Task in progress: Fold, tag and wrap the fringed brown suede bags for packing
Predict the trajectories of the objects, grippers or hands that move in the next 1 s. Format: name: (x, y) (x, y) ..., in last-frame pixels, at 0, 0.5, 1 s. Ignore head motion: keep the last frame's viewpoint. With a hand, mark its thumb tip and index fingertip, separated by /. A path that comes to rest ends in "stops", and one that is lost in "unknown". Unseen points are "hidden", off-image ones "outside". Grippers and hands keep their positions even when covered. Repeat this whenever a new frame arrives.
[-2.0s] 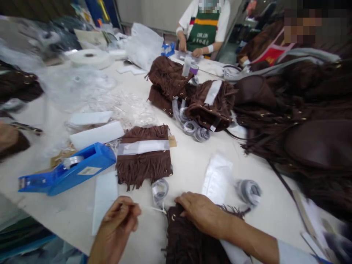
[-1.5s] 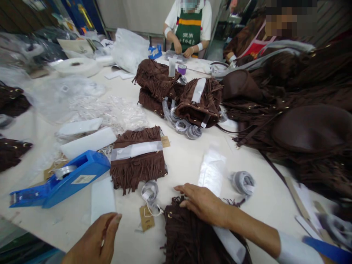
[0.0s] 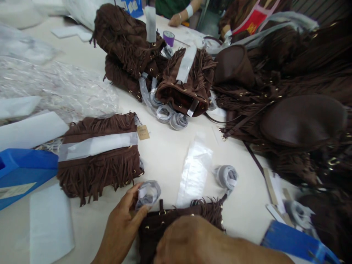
fringed brown suede bag: (179, 224) (174, 236) (181, 229)
plastic-wrapped coiled strap: (148, 194) (158, 196) (172, 196)
left hand: (147, 203)/(141, 185) (153, 210)/(153, 190) (160, 213)/(170, 193)
right hand: (170, 246)/(165, 247) (179, 227)/(179, 229) (182, 235)/(180, 235)

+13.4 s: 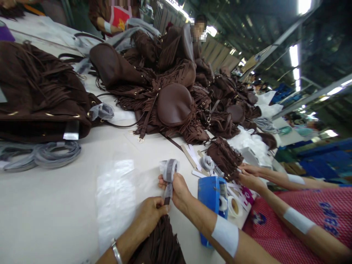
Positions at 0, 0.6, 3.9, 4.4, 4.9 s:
fringed brown suede bag: (157, 248) (156, 253) outside outside outside
plastic-wrapped coiled strap: (170, 170) (172, 159) hidden hidden hidden
right hand: (168, 172)/(163, 174) (172, 160)/(168, 161) outside outside outside

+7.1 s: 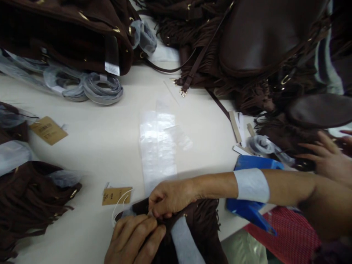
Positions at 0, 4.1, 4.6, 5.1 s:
fringed brown suede bag: (179, 233) (170, 235) (171, 241) (177, 245)
right hand: (152, 220)/(158, 220) (138, 214)/(136, 214) (141, 212)/(137, 212) (176, 213)/(181, 203)

